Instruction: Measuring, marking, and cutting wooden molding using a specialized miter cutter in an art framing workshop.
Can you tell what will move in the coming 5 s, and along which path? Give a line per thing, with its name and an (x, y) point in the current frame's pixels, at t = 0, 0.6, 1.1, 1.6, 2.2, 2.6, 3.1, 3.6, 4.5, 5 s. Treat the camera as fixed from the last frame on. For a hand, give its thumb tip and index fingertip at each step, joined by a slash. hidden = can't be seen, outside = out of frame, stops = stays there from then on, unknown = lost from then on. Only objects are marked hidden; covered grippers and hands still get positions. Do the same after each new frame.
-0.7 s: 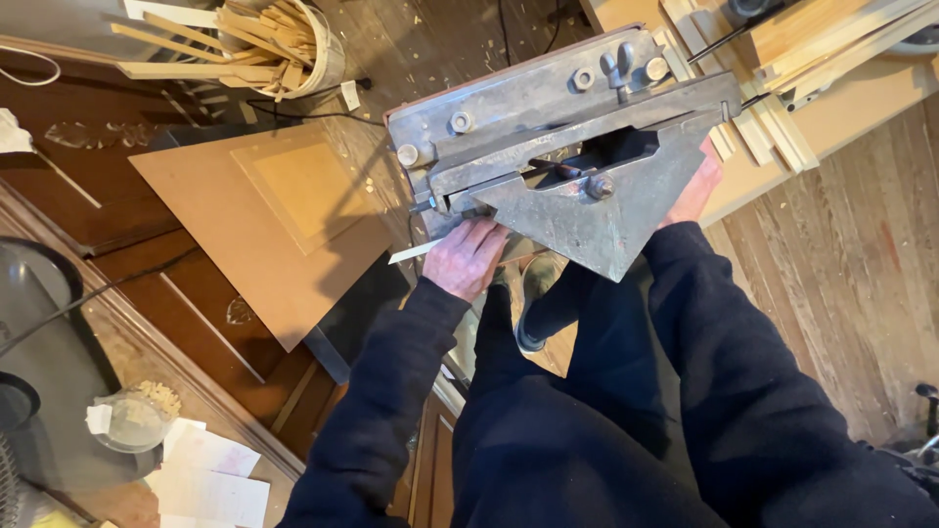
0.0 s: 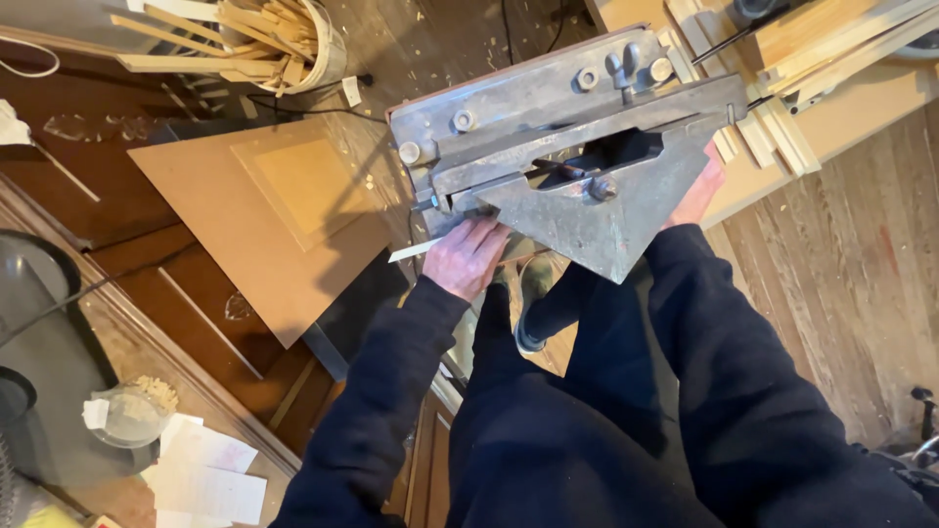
light wooden molding strip: (428, 246) (434, 248) (431, 239) (430, 247) (433, 243) (435, 257) (440, 266) (461, 333) (625, 462) (811, 479)
second wooden molding strip: hidden hidden hidden hidden hidden hidden hidden hidden (736, 249) outside
teal pencil: hidden (684, 179) hidden hidden (688, 174) (682, 186) (678, 183) (673, 181) (773, 289) outside
left hand: (499, 245)/(505, 226) (495, 245)/(506, 223) (500, 240)/(508, 221) (496, 244)/(507, 224) (494, 249)/(508, 224) (498, 253)/(507, 232) (490, 261)/(496, 242) (492, 330)/(500, 310) (613, 424)/(646, 380) (849, 470)/(883, 390)
right hand: (704, 143)/(677, 131) (685, 138)/(677, 137) (699, 135)/(683, 128) (704, 142)/(678, 136) (694, 145)/(682, 148) (686, 145)/(679, 135) (682, 152)/(681, 138) (681, 144)/(666, 150) (740, 281)/(750, 269) outside

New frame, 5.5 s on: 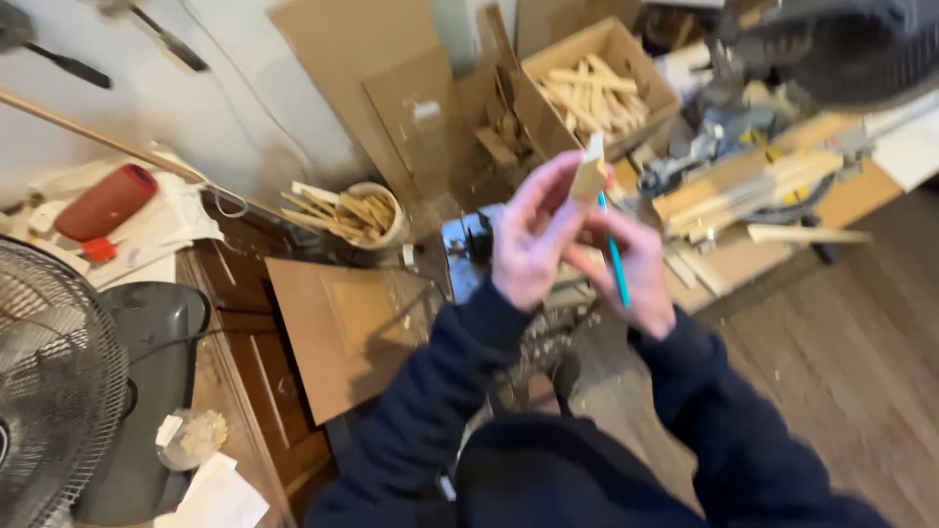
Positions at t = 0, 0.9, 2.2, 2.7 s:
light wooden molding strip: (587, 183) (553, 190) (472, 319) (458, 294)
second wooden molding strip: (577, 294) (556, 219) (654, 268) hidden
teal pencil: (613, 257) (599, 238) (667, 306) hidden
left hand: (572, 198)/(573, 153) (555, 206)/(557, 177) (484, 327)/(489, 303) (481, 297)/(487, 278)
right hand: (564, 249)/(568, 219) (554, 238)/(561, 212) (642, 288)/(649, 277) (632, 242)/(617, 234)

